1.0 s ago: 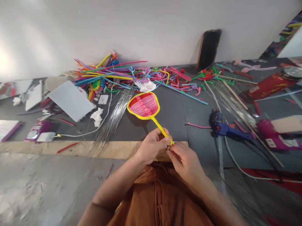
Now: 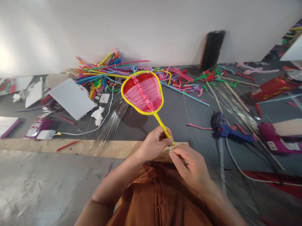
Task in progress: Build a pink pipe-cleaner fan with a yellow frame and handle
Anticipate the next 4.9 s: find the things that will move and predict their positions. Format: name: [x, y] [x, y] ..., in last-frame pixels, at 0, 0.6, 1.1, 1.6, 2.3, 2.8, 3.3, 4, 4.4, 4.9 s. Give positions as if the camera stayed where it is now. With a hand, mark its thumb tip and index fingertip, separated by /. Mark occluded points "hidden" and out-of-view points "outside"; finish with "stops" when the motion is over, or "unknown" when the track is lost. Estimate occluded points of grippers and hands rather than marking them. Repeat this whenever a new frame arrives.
pink pipe-cleaner fan with yellow frame and handle: [144, 97] [148, 94] [160, 99] [158, 97] [138, 73] [163, 70] [194, 44] [179, 62] [198, 57] [192, 58]
left hand: [175, 139]/[170, 136] [176, 145]/[172, 141] [177, 149]/[173, 144] [176, 148]/[171, 144] [160, 114]/[160, 109] [156, 115]/[162, 116] [143, 103]/[145, 102] [146, 109]/[147, 110] [149, 109]/[149, 110] [150, 110]/[151, 113]
right hand: [173, 153]/[172, 158] [179, 147]/[175, 149] [178, 150]/[174, 153] [178, 150]/[173, 152] [188, 113]/[182, 112] [154, 96]/[159, 105] [153, 74]/[158, 85] [157, 82]/[161, 96] [161, 82]/[164, 97] [159, 83]/[163, 98]

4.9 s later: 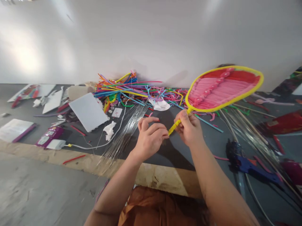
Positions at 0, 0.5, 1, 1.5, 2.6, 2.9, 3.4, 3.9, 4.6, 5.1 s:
pink pipe-cleaner fan with yellow frame and handle: [217, 93] [213, 99] [195, 100] [208, 98] [196, 95] [188, 87] [159, 85] [167, 87] [173, 89] [170, 90]
left hand: [167, 134]/[168, 136] [172, 138]/[168, 128] [168, 135]/[169, 137] [168, 138]/[169, 136] [166, 132]/[168, 132] [169, 136]/[166, 138] [166, 132]/[165, 135] [170, 134]/[168, 136] stops
right hand: [182, 111]/[182, 123] [187, 108]/[183, 121] [178, 111]/[177, 124] [184, 109]/[184, 120] [175, 116]/[175, 127] [164, 121]/[166, 127] [169, 148]/[166, 147] [170, 147]/[167, 148] stops

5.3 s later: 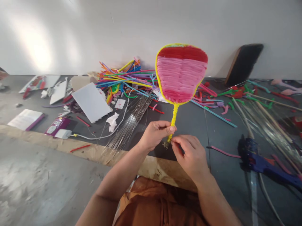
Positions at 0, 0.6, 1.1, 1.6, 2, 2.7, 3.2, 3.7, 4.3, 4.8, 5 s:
pink pipe-cleaner fan with yellow frame and handle: [180, 78] [177, 78] [176, 76] [171, 77] [165, 67] [170, 63] [161, 73] [149, 88] [201, 32] [267, 52] [246, 63]
left hand: [177, 128]/[176, 131] [175, 125]/[176, 129] [174, 123]/[175, 127] [172, 121]/[173, 126] [171, 123]/[172, 130] [174, 125]/[174, 132] [173, 123]/[173, 128] [171, 119]/[170, 122] [175, 119]/[175, 125] [187, 145]/[182, 127] [189, 144]/[190, 142]
right hand: [175, 141]/[172, 142] [176, 141]/[174, 143] [174, 140]/[172, 141] [180, 137]/[175, 133] [172, 142]/[170, 132] [178, 138]/[175, 139] [186, 137]/[186, 131] [185, 137]/[181, 131] [198, 120]/[206, 98] [228, 109]/[222, 106] [220, 113]/[211, 110]

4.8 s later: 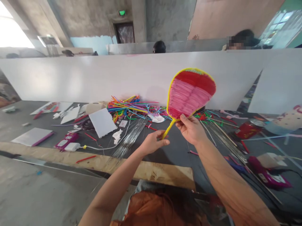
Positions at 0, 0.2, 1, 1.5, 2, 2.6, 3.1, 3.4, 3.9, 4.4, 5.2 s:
pink pipe-cleaner fan with yellow frame and handle: [188, 98] [182, 101] [180, 107] [185, 108] [172, 125] [175, 137] [178, 149] [178, 150] [176, 150] [179, 148] [156, 123]
left hand: [170, 140]/[168, 133] [170, 135]/[172, 139] [180, 135]/[175, 134] [175, 133]/[173, 128] [166, 126]/[165, 127] [167, 130]/[167, 131] [171, 134]/[171, 136] [170, 133]/[170, 135] [169, 130]/[168, 134] [171, 143]/[170, 142] [151, 126]/[149, 126]
right hand: [180, 116]/[181, 116] [178, 117]/[178, 118] [173, 126]/[172, 127] [177, 128]/[177, 130] [185, 129]/[181, 129] [187, 131]/[185, 133] [183, 127]/[181, 130] [181, 129]/[179, 131] [178, 132]/[177, 131] [181, 133]/[181, 131] [229, 179]/[231, 176]

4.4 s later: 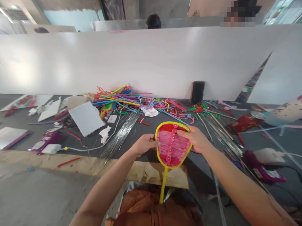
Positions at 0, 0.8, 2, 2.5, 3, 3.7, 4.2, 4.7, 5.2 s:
pink pipe-cleaner fan with yellow frame and handle: [172, 148] [147, 119] [150, 120] [150, 119] [157, 115] [180, 117] [178, 116] [165, 112] [153, 109]
blue hot glue gun: [230, 160] [230, 160] [225, 143] [224, 138] stops
left hand: [164, 144]/[163, 142] [142, 123]/[140, 123] [145, 124]/[143, 123] [144, 123]/[142, 123] [153, 123]/[154, 119] [167, 152]/[167, 147] [167, 150]/[166, 151] [165, 143]/[162, 141] [160, 138]/[160, 138]
right hand: [175, 131]/[175, 129] [225, 181]/[227, 176] [233, 150]/[229, 144] [202, 136]/[198, 130] [162, 131]/[161, 134] [170, 136]/[169, 134] unknown

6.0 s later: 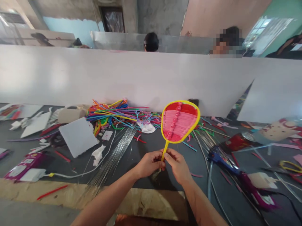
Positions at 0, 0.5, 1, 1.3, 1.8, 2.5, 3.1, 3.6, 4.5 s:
pink pipe-cleaner fan with yellow frame and handle: [178, 124] outside outside outside outside [221, 72] [164, 115] [169, 131] [164, 137]
left hand: [168, 163]/[167, 161] [159, 163]/[163, 162] [158, 163]/[161, 164] [158, 163]/[161, 165] [158, 163]/[161, 165] [189, 130]/[185, 119] [168, 139]/[166, 141] [172, 155]/[170, 158] [162, 158]/[162, 160]
right hand: [164, 152]/[161, 150] [247, 120]/[248, 121] unknown

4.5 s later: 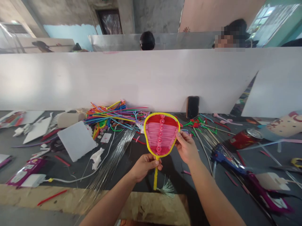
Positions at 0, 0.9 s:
pink pipe-cleaner fan with yellow frame and handle: [161, 138] [134, 126]
left hand: [160, 161]/[161, 163] [142, 145]/[142, 145]
right hand: [176, 133]/[175, 133] [155, 156]/[150, 154]

